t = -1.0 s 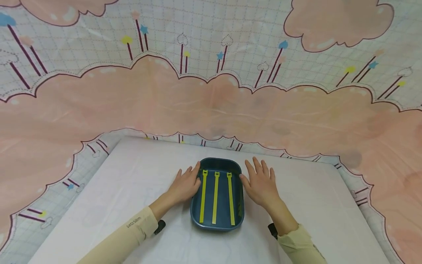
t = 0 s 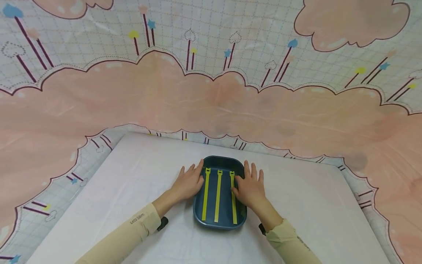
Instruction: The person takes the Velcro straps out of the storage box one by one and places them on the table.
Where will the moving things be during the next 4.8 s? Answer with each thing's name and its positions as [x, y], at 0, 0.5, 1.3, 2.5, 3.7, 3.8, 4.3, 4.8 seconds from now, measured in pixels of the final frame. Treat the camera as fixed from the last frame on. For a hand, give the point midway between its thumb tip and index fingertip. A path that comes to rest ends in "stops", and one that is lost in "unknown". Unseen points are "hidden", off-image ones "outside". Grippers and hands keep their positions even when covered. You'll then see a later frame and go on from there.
yellow Velcro strap: [233, 198] [233, 198] [232, 193] [245, 183] [257, 189] [257, 190] [257, 193] [256, 196]
right hand: [229, 182] [229, 192] [232, 192] [243, 184] [256, 189] [256, 190] [256, 193] [254, 195]

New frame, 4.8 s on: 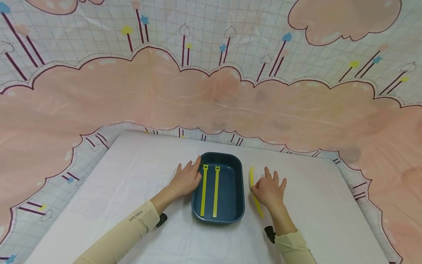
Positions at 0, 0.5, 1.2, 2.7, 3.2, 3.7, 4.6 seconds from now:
right hand: [252, 191] [251, 191] [252, 193] [254, 193] [254, 193] [254, 192] [254, 182]

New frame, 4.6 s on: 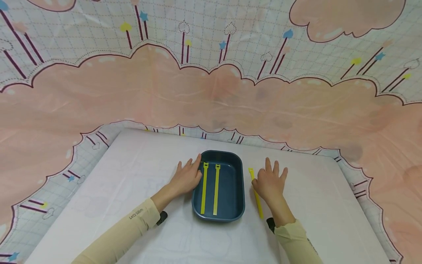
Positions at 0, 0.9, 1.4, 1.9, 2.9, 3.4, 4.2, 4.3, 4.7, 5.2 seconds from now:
yellow Velcro strap: [216, 189] [216, 189] [216, 189] [216, 189] [217, 186] [221, 184] [228, 175] [229, 175] [230, 173] [238, 170]
right hand: [254, 180] [234, 174] [222, 179] [214, 184] [214, 191] [218, 187] [229, 178] [230, 177] [232, 174] [241, 171]

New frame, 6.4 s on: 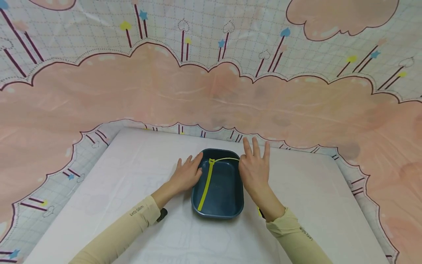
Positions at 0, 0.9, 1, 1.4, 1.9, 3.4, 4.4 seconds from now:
yellow Velcro strap: [240, 160] [241, 162] [244, 161] [262, 163] [278, 175] [271, 189] [272, 189]
right hand: [243, 160] [244, 162] [247, 163] [264, 167] [278, 178] [269, 194] [271, 190]

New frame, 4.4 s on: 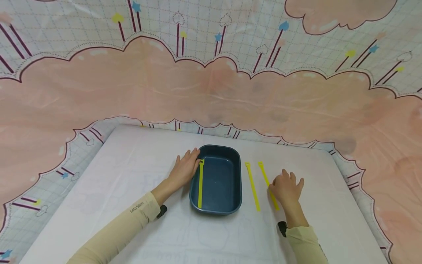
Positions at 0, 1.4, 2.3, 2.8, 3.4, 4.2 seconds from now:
right hand: [268, 186] [225, 160] [198, 173] stops

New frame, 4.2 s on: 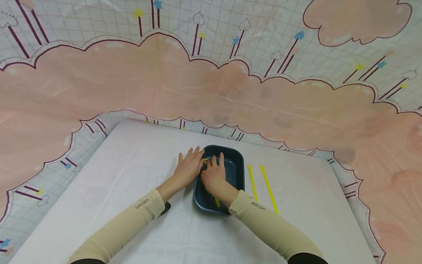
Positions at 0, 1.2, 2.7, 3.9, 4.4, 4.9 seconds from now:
yellow Velcro strap: [211, 183] [211, 179] [234, 171] [278, 180] [280, 185] [281, 188]
right hand: [201, 175] [202, 171] [228, 166] [273, 173] [277, 181] [278, 183]

